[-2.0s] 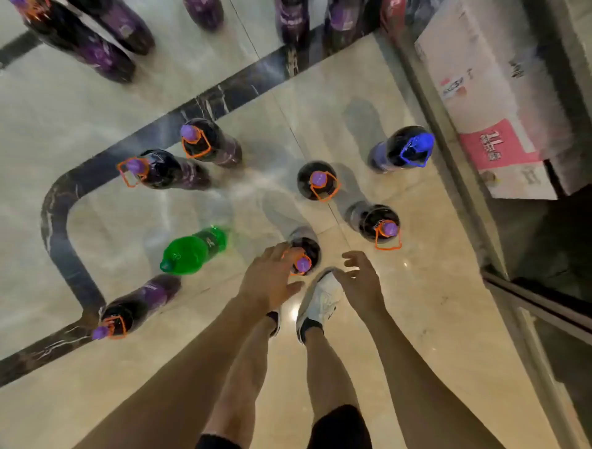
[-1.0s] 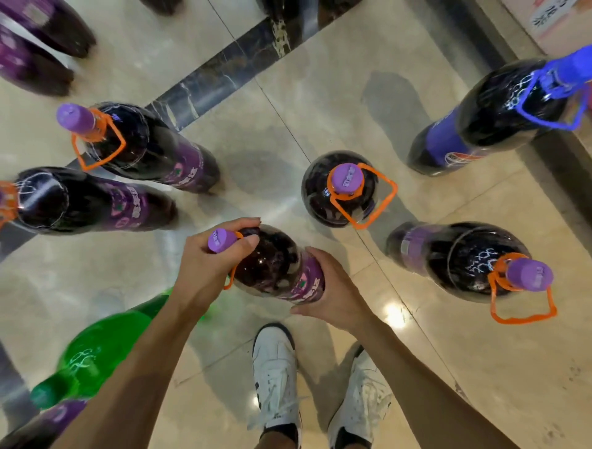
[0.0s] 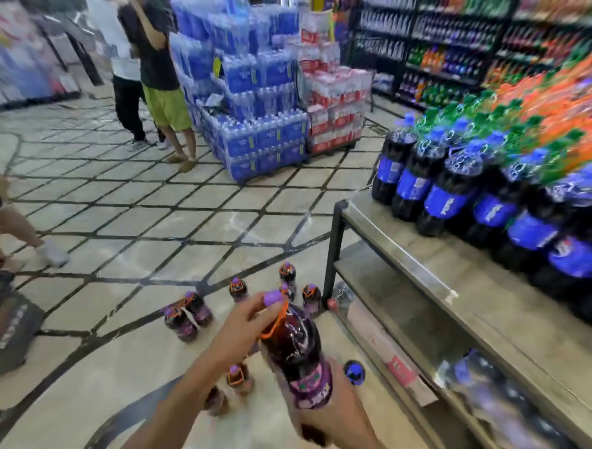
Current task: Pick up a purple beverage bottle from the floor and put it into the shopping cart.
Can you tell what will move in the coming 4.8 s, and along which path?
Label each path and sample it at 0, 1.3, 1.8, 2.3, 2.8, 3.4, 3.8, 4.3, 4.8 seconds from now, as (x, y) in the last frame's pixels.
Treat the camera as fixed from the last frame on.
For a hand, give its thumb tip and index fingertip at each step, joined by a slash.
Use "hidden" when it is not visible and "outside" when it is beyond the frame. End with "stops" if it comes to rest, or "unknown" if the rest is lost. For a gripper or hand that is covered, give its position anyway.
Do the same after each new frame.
right hand: (286, 417)/(305, 363) outside unknown

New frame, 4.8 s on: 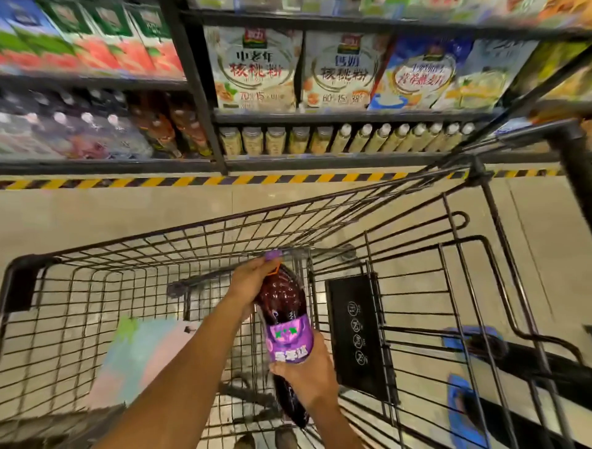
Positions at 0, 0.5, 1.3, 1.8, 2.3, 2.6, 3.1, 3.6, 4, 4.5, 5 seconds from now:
purple soda bottle with orange handle: (286, 333) (290, 332) (291, 330) (286, 280) stops
left hand: (283, 264)/(280, 264) (298, 291)/(288, 262) (254, 377)/(253, 332) unknown
right hand: (266, 373)/(298, 332) (266, 352)/(300, 329) (276, 375)/(287, 347) outside unknown

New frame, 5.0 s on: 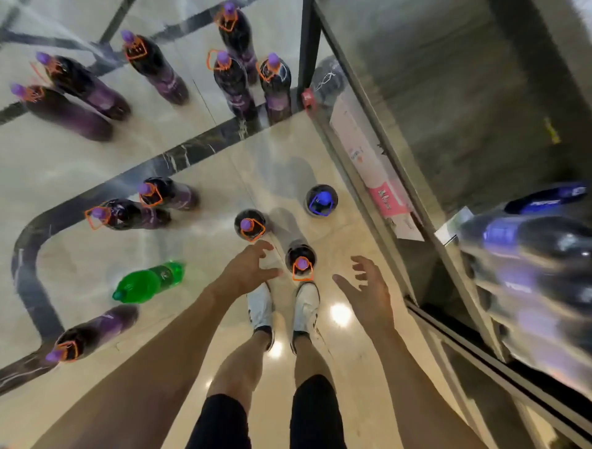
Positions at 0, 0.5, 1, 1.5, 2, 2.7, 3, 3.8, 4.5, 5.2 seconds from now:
purple soda bottle with orange handle: (301, 258) (302, 259) (304, 257) (353, 288) hidden hidden hidden hidden hidden outside
left hand: (281, 274)/(270, 250) (296, 275)/(298, 241) (302, 272)/(302, 238) (366, 381)/(368, 252) unknown
right hand: (334, 276)/(349, 257) (297, 275)/(307, 245) (302, 273)/(310, 242) (369, 374)/(412, 276) unknown

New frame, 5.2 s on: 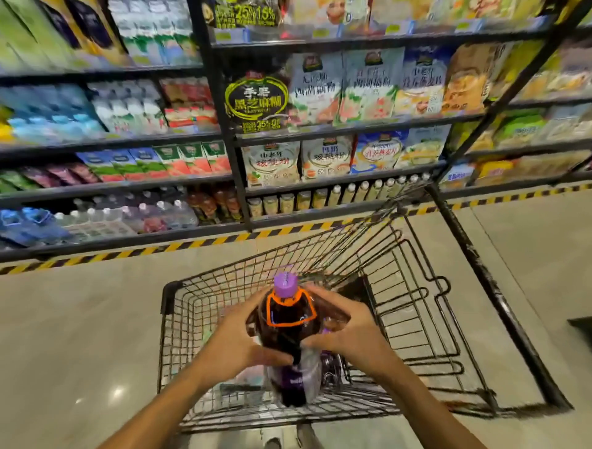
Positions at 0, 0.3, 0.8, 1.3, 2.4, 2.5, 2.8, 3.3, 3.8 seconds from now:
purple soda bottle with orange handle: (290, 343) (296, 323) (293, 330) (292, 337) (302, 352) (302, 352) (302, 352) hidden hidden
left hand: (292, 365)/(283, 291) (299, 323)/(283, 287) (295, 311)/(280, 297) (291, 312)/(280, 300) (201, 332)/(192, 309) (183, 349)/(173, 324) outside unknown
right hand: (302, 345)/(303, 288) (301, 312)/(306, 280) (296, 311)/(298, 293) (295, 319)/(296, 303) (267, 316)/(261, 301) (254, 319)/(246, 307) (167, 391)/(149, 380) unknown

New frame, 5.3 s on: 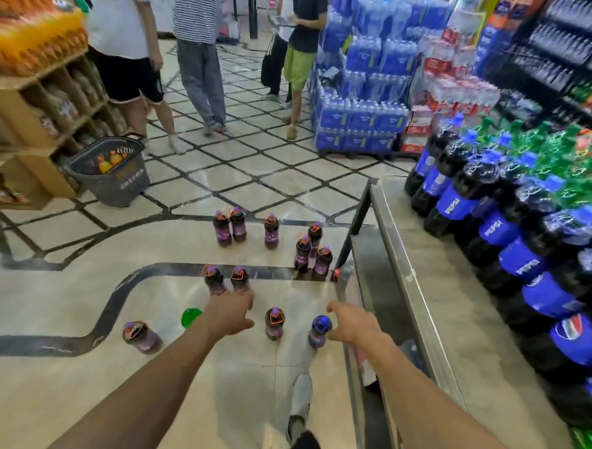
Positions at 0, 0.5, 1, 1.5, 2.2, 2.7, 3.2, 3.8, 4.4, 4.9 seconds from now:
purple soda bottle with orange handle: (275, 324) (275, 324) (275, 324) (275, 324) (275, 308) (286, 227) (325, 179) (386, 216) outside hidden
left hand: (254, 320)/(249, 304) (261, 289)/(254, 279) (261, 307)/(256, 298) (269, 326)/(267, 307) (273, 312)/(270, 293) (281, 232)/(283, 203) (319, 180)/(330, 145) (364, 206)/(409, 183) outside unknown
right hand: (324, 336)/(327, 309) (317, 288)/(314, 279) (294, 308)/(294, 299) (281, 323)/(280, 306) (274, 312)/(273, 293) (288, 237)/(288, 209) (329, 184)/(333, 156) (374, 215)/(409, 193) outside unknown

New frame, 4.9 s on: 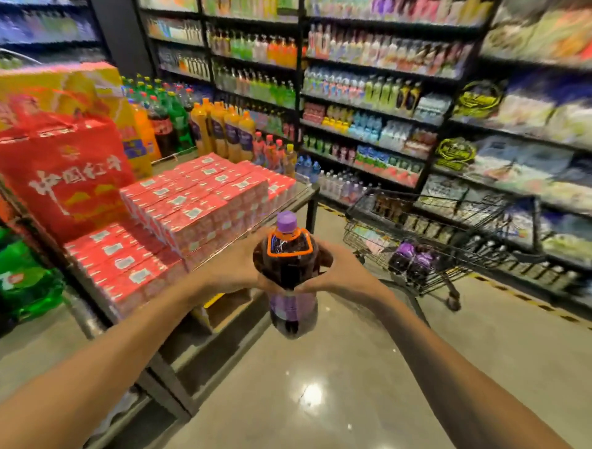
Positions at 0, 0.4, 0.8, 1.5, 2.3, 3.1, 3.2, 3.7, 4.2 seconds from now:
purple soda bottle with orange handle: (290, 277) (368, 237) (407, 194) (439, 158) (420, 148) (416, 197) (413, 204) (398, 232) (394, 235)
left hand: (288, 292)/(296, 233) (361, 244)/(376, 204) (396, 203)/(414, 171) (432, 166)/(441, 147) (415, 154)/(424, 143) (421, 192)/(415, 193) (418, 199)/(413, 200) (404, 223)/(401, 224) (401, 225)/(396, 226)
right hand: (299, 289)/(296, 241) (371, 248)/(377, 212) (408, 202)/(420, 177) (441, 169)/(448, 149) (420, 156)/(428, 147) (417, 200)/(426, 197) (414, 201)/(422, 208) (403, 227)/(407, 233) (399, 227)/(400, 238)

